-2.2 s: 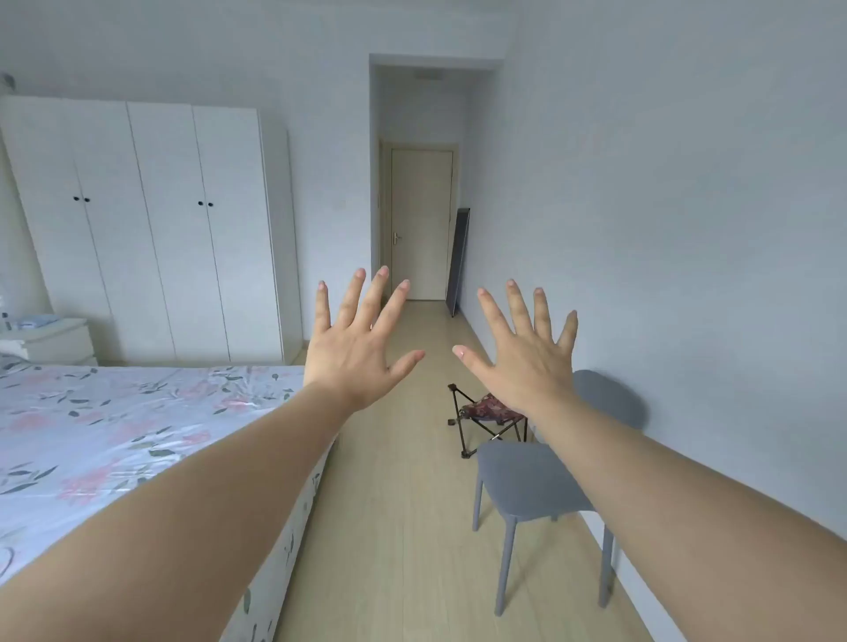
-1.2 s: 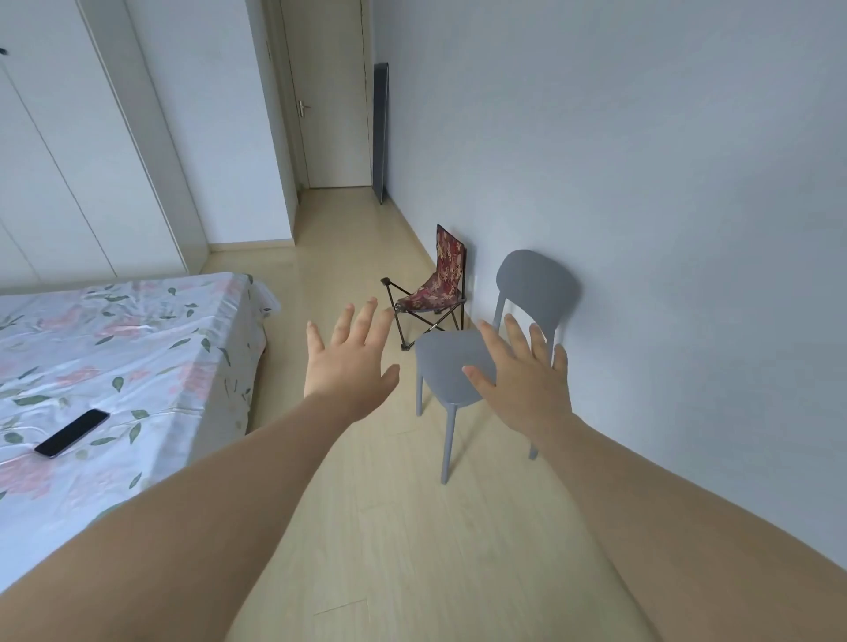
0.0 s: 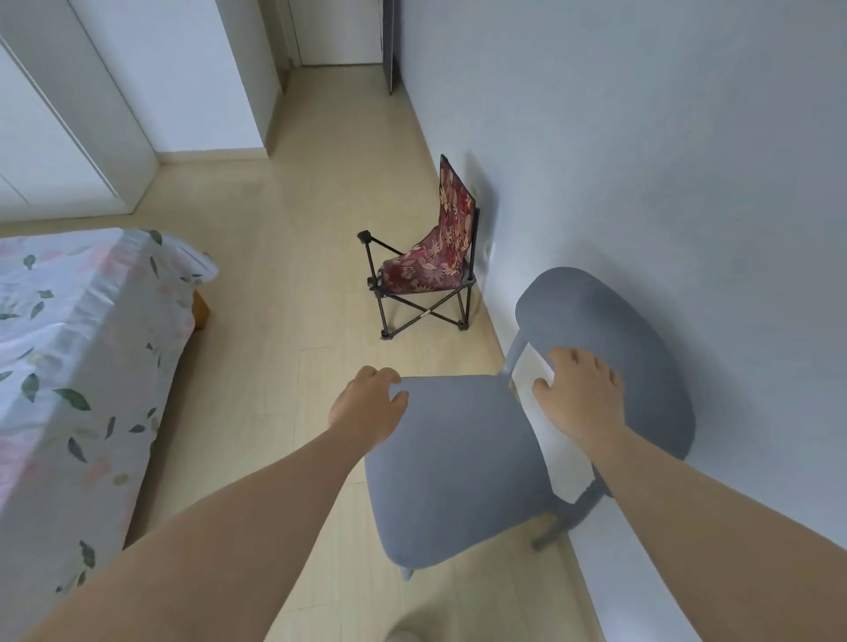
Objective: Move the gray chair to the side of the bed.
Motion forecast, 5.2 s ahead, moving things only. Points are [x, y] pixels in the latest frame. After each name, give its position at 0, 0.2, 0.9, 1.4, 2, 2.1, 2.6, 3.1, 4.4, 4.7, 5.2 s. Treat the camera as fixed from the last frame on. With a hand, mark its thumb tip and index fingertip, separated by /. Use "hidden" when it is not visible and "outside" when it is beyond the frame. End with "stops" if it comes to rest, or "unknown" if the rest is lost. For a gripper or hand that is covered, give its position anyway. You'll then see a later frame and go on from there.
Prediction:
gray plastic chair: [496, 443] [496, 443] [511, 446] [507, 440] [449, 471] [442, 466] [392, 459] [353, 521] hidden hidden hidden
left hand: [401, 384]/[397, 374] [414, 374]/[409, 369] [490, 378]/[482, 375] [498, 364]/[498, 362] [539, 401]/[499, 386] [511, 417]/[479, 390] [342, 427]/[345, 429] [239, 556]/[220, 589] unknown
right hand: [543, 376]/[555, 360] [547, 351]/[555, 337] [629, 334]/[638, 340] [617, 336]/[620, 344] [497, 329]/[489, 336] [479, 329]/[469, 330] [378, 346]/[352, 343] [266, 453]/[262, 440] unknown

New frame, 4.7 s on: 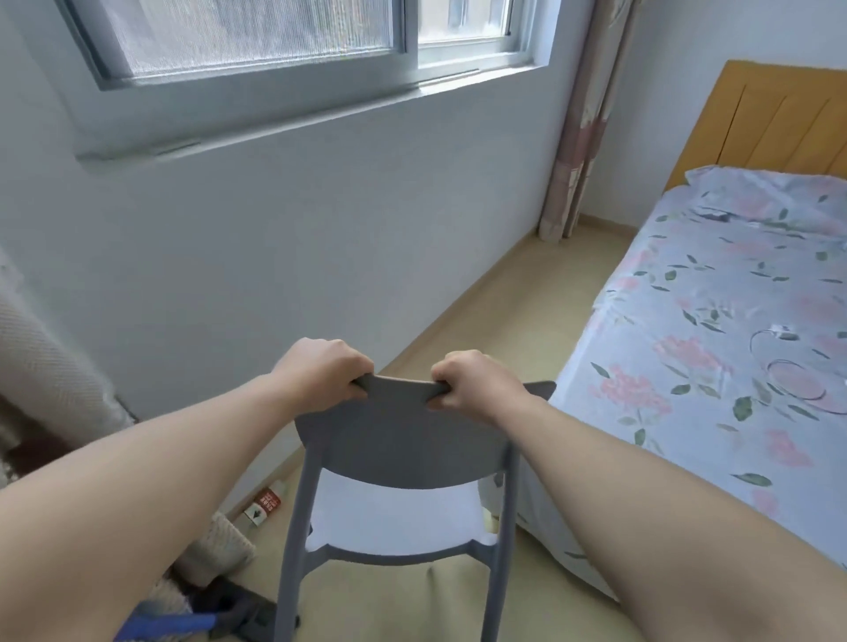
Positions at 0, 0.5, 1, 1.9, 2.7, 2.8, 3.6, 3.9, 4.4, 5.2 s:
gray plastic chair: [404, 492] [415, 320] [475, 232] [518, 187] [521, 188] [524, 187] [534, 186] [517, 196] [519, 199] [531, 294]
left hand: [367, 379]/[355, 378] [401, 257]/[393, 255] [471, 189]/[467, 189] [522, 168]/[520, 163] [534, 166]/[523, 162] [534, 165]/[528, 160] [506, 179]/[512, 177] [500, 176]/[506, 175] [504, 176]/[500, 172] [527, 198]/[532, 206]
right hand: [431, 393]/[452, 393] [441, 265]/[455, 256] [496, 197]/[510, 189] [538, 167]/[546, 171] [537, 178]/[540, 182] [539, 177]/[542, 181] [502, 178]/[511, 179] [520, 196]/[520, 191] [535, 196]/[533, 195] [563, 220]/[561, 214]

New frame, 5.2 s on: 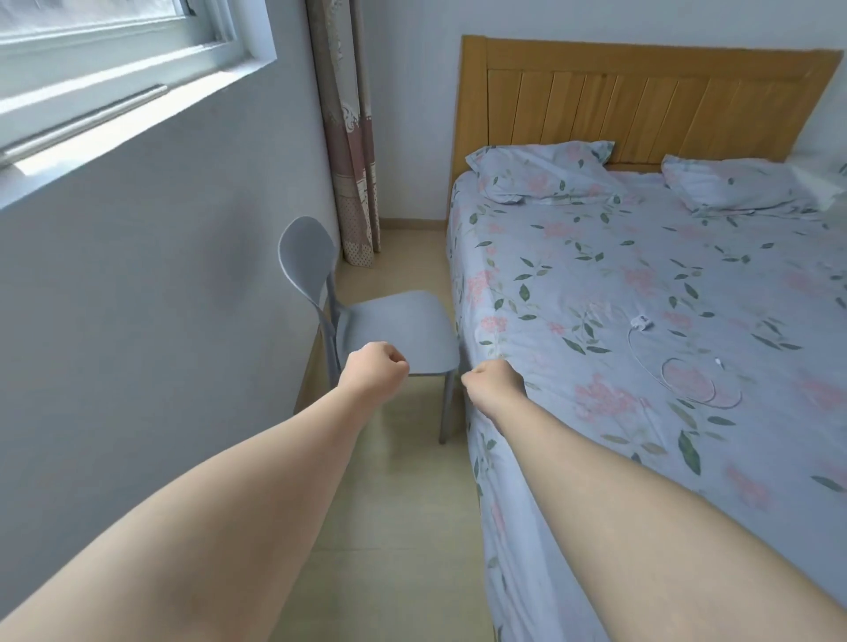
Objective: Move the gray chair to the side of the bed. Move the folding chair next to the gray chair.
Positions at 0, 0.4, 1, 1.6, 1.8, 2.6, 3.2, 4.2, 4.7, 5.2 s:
left hand: [393, 363]/[405, 367] [618, 590]/[616, 616] unknown
right hand: [475, 382]/[479, 388] outside unknown

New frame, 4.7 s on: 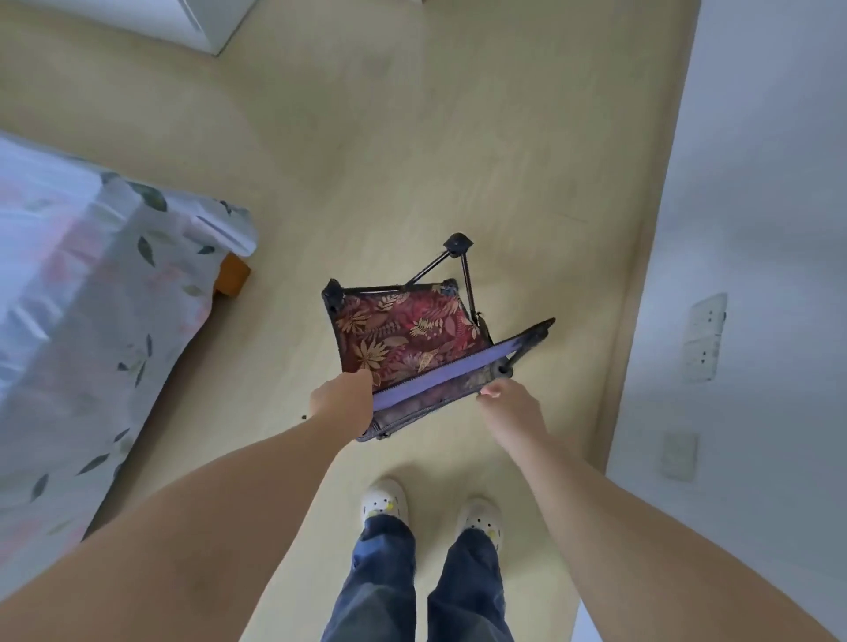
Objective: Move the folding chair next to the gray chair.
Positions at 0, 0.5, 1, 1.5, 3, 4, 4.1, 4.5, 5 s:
red floral folding chair: [413, 342] [371, 350] [376, 352] [314, 433] outside hidden hidden hidden hidden
left hand: [351, 398]/[354, 386] [294, 388]/[296, 388] [296, 399]/[309, 389] [146, 448]/[172, 436] unknown
right hand: [489, 396]/[481, 390] [405, 369]/[403, 352] [410, 369]/[408, 373] [279, 369]/[295, 370] unknown

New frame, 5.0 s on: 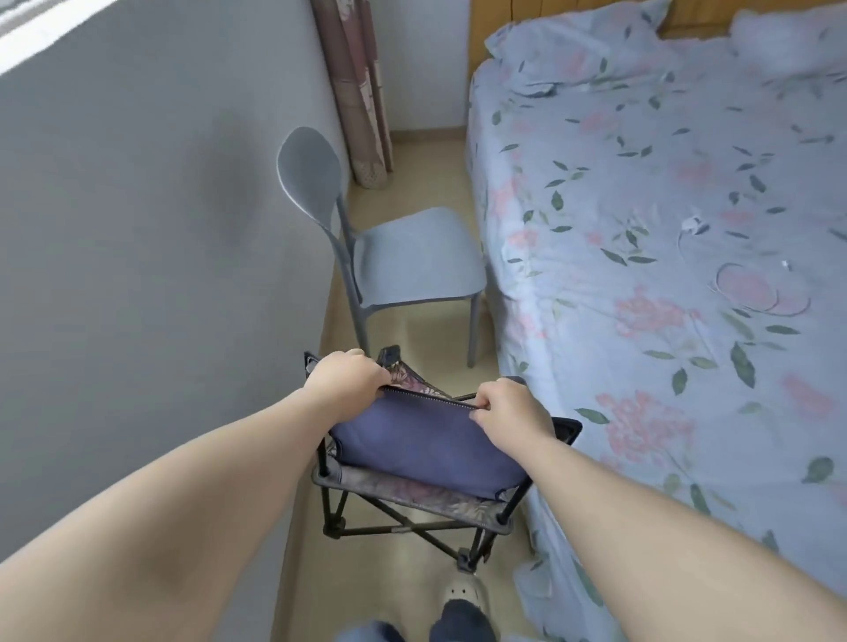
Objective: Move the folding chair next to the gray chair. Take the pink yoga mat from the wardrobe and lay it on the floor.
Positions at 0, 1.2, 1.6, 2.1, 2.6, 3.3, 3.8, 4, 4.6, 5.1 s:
red floral folding chair: [423, 454] [420, 433] [419, 417] [406, 407] [407, 413] [393, 411] [410, 454] [410, 454] hidden hidden
left hand: [377, 375]/[375, 378] [382, 311]/[398, 325] [359, 325]/[379, 332] [322, 342]/[338, 343] [330, 367]/[327, 362] [322, 351]/[326, 349] [427, 359]/[422, 367] [525, 406]/[519, 410] unknown
right hand: [474, 404]/[477, 408] [430, 394]/[431, 402] [404, 396]/[402, 400] [349, 399]/[345, 397] [332, 406]/[331, 404] [366, 401]/[357, 408] [456, 417]/[449, 416] [554, 488]/[544, 491] unknown

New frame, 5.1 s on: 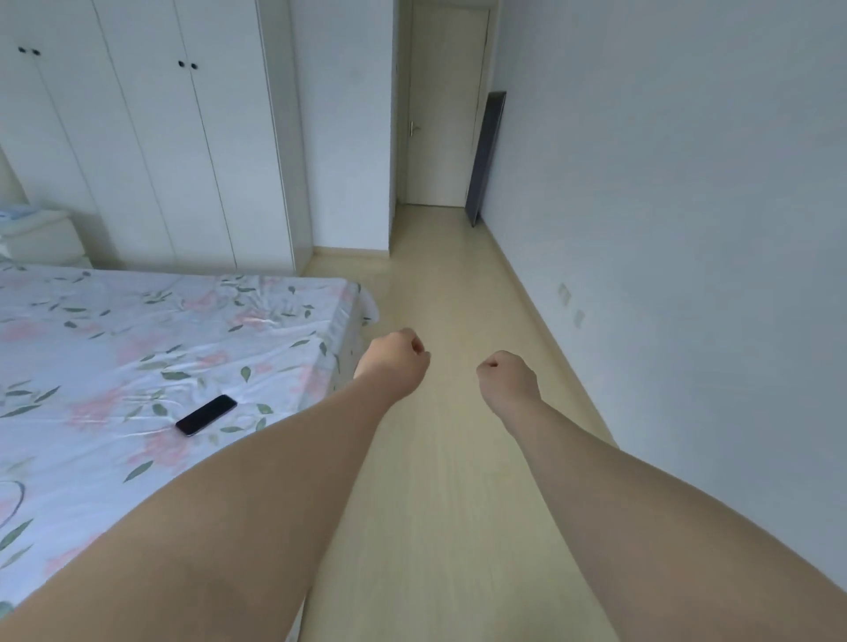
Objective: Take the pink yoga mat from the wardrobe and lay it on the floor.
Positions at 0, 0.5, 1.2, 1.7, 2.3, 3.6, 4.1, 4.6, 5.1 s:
white wardrobe door with black knob: [241, 119] [241, 119] [241, 119] [241, 119] [241, 119] [241, 119] [241, 119] [235, 79] [226, 74]
left hand: [419, 348]/[418, 349] [424, 250]/[422, 254] [384, 171]/[384, 174] [362, 151]/[362, 153] [319, 131]/[319, 133] [194, 94]/[196, 95] [189, 76]/[186, 66] [190, 82]/[185, 66] [180, 69]/[180, 60]
right hand: [491, 370]/[479, 373] [463, 254]/[462, 264] [406, 175]/[402, 176] [385, 157]/[385, 158] [336, 131]/[336, 132] [212, 97]/[210, 98] [201, 75]/[206, 72] [191, 64]/[193, 62] [187, 62]/[187, 63]

